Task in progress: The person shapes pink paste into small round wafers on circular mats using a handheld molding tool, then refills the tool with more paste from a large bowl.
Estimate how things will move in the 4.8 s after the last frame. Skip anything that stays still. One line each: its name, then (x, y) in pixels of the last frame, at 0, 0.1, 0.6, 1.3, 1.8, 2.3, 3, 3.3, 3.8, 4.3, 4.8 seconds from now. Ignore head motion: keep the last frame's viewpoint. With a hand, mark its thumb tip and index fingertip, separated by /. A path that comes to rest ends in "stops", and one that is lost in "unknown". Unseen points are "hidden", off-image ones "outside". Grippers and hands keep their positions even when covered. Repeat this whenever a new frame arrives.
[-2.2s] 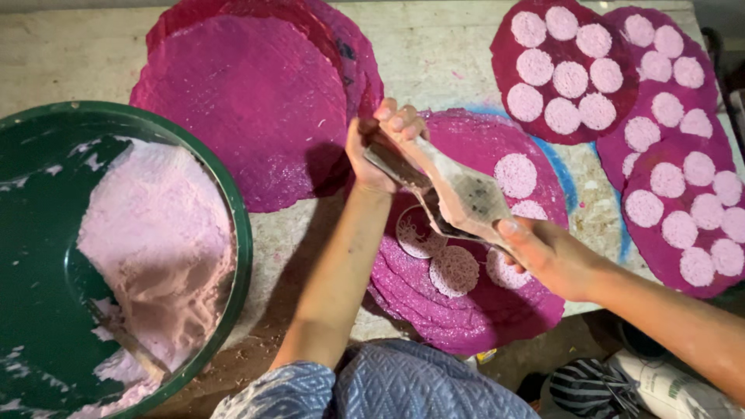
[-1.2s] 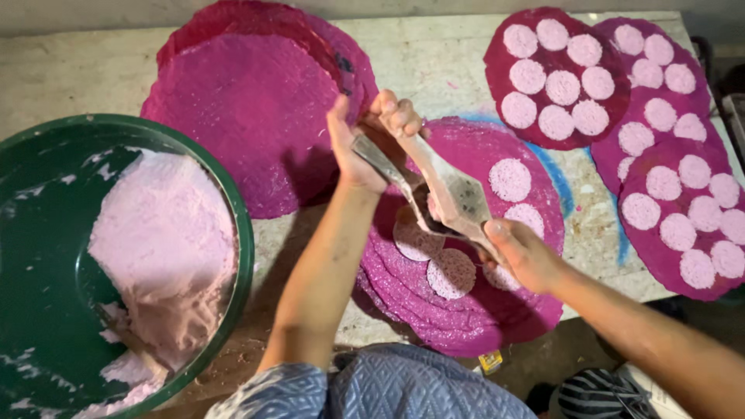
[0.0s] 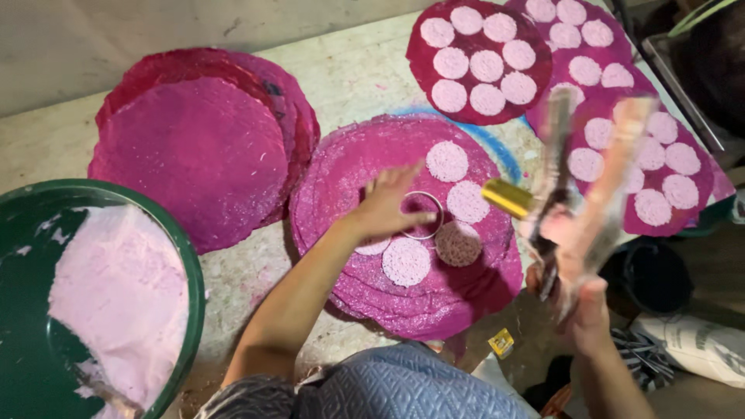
wooden hand press with brass nozzle: (567, 227) (516, 218) (422, 194) (430, 182) (442, 184) (427, 181) (557, 219) (547, 227) outside outside outside
thin ring mold: (419, 215) (417, 217) (417, 217) (417, 217) (417, 217) (417, 217) (426, 214) (397, 187) (372, 174) stops
left hand: (434, 219)/(424, 156) (425, 184)/(432, 140) (322, 135)/(344, 145) (344, 126)/(355, 133) (350, 133)/(364, 139) (342, 117)/(362, 120) (434, 239)/(413, 177) (444, 227)/(436, 143) outside outside outside
right hand: (596, 285)/(537, 258) (558, 261)/(516, 257) (462, 200)/(490, 243) (464, 191)/(476, 212) (472, 191)/(485, 220) (464, 194)/(465, 213) (578, 278)/(529, 268) (557, 293)/(528, 283) outside/(487, 418) outside (36, 411)/(45, 371)

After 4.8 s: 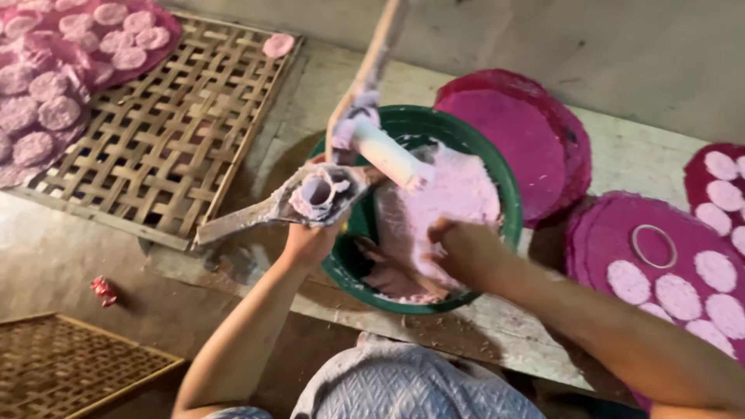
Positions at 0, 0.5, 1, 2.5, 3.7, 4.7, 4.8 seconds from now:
wooden hand press with brass nozzle: (328, 180) (318, 185) (319, 182) (341, 182) (376, 206) (358, 175) (358, 174)
flat paste spatula: (398, 267) (427, 238) (431, 291) (417, 204) hidden (402, 190) (397, 219)
left hand: (351, 203)/(349, 178) (347, 190)/(339, 170) (346, 183)/(335, 164) (365, 200)/(363, 177) (379, 234)/(381, 198) (369, 203)/(333, 133) (369, 195)/(332, 129)
right hand: (427, 254)/(437, 233) (478, 242)/(457, 240) (459, 309)/(444, 300) (478, 249)/(467, 221) (416, 247)/(414, 238) (426, 235)/(427, 221) (407, 246)/(407, 233)

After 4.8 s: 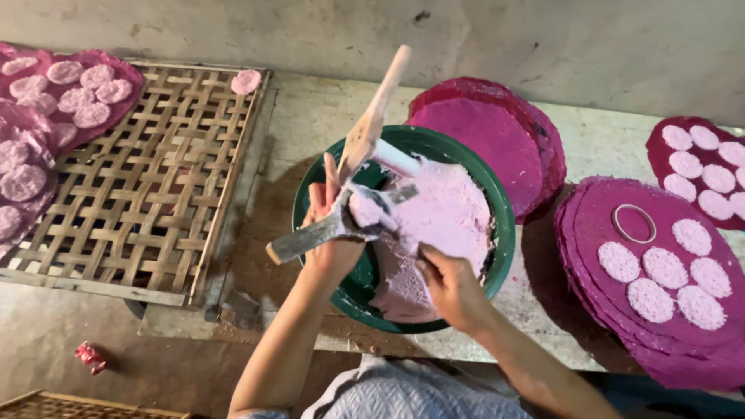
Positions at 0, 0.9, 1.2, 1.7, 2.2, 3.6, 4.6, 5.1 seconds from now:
wooden hand press with brass nozzle: (359, 200) (650, 325) outside (731, 283) outside (716, 245) (671, 237) (668, 246)
thin ring mold: (634, 223) (634, 223) (634, 223) (665, 236) (606, 265) stops
flat paste spatula: (402, 236) (418, 288) stops
round magenta mesh mat: (656, 264) (656, 264) (656, 264) (656, 264) (643, 268) (635, 276) stops
left hand: (372, 219)/(327, 161) (596, 346)/(597, 328) (717, 370)/(718, 359) (711, 257)/(704, 239) (597, 216)/(593, 205) (642, 189)/(663, 167) (591, 172)/(606, 172) (583, 180)/(602, 178)
right hand: (420, 262)/(416, 249) outside outside outside/(725, 328) outside outside/(728, 291) (715, 258)/(703, 291) (711, 260)/(698, 302)

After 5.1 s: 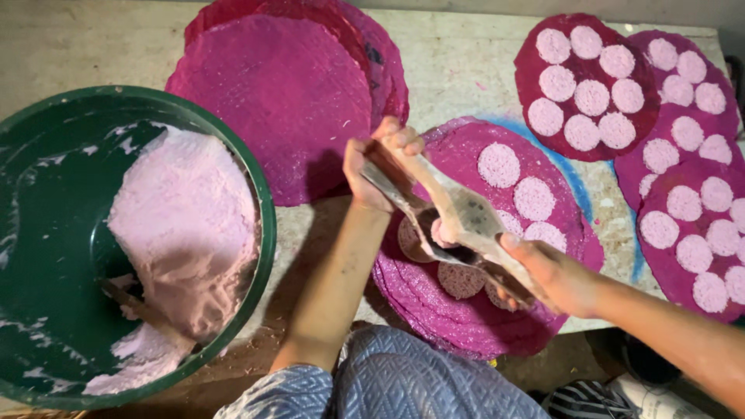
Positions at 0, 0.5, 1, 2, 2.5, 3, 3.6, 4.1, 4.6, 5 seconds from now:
wooden hand press with brass nozzle: (460, 221) (465, 205) (553, 218) (615, 260) (617, 258) (613, 260) (609, 257) (608, 255) (619, 259) (594, 240)
thin ring mold: (421, 237) (421, 237) (421, 237) (428, 231) (430, 231) (426, 231) (425, 230) (425, 231) (460, 193) (464, 198)
left hand: (364, 137)/(385, 133) (370, 117)/(398, 115) (431, 262)/(429, 187) (447, 241)/(454, 228) (431, 265)/(437, 198) (442, 252)/(448, 229) (435, 261)/(434, 205) (435, 262)/(440, 210) (460, 228)/(461, 156) (480, 189)/(476, 142)
right hand: (505, 235)/(496, 281) (508, 223)/(494, 255) (611, 285)/(535, 227) (679, 342)/(573, 256) (674, 340)/(574, 257) (673, 337)/(575, 255) (661, 335)/(567, 256) (660, 334)/(568, 255) (671, 336)/(584, 250) (643, 299)/(562, 257)

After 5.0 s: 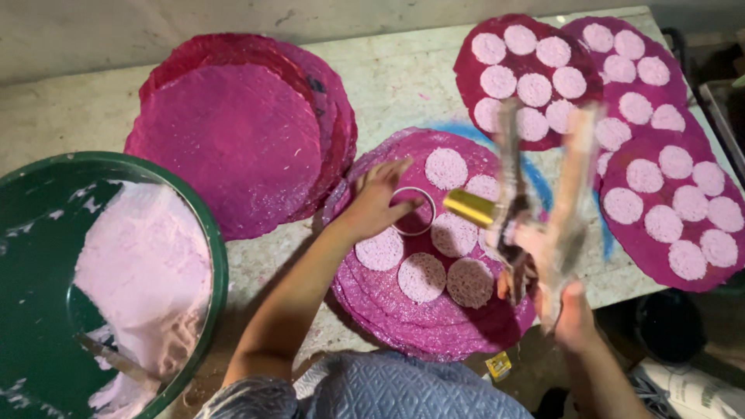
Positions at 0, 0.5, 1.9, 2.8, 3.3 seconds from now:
wooden hand press with brass nozzle: (530, 233) (436, 191) (421, 178) (517, 198) (578, 243)
thin ring mold: (411, 211) (402, 215) (402, 215) (413, 215) (416, 172)
left hand: (423, 200)/(416, 156) (332, 129)/(356, 132) (336, 122)/(354, 125) (413, 245)/(407, 179) (415, 199)/(407, 135)
right hand: (576, 283)/(509, 254) (482, 191)/(487, 239) (461, 183)/(475, 220) (556, 240)/(501, 234) (609, 294)/(560, 251)

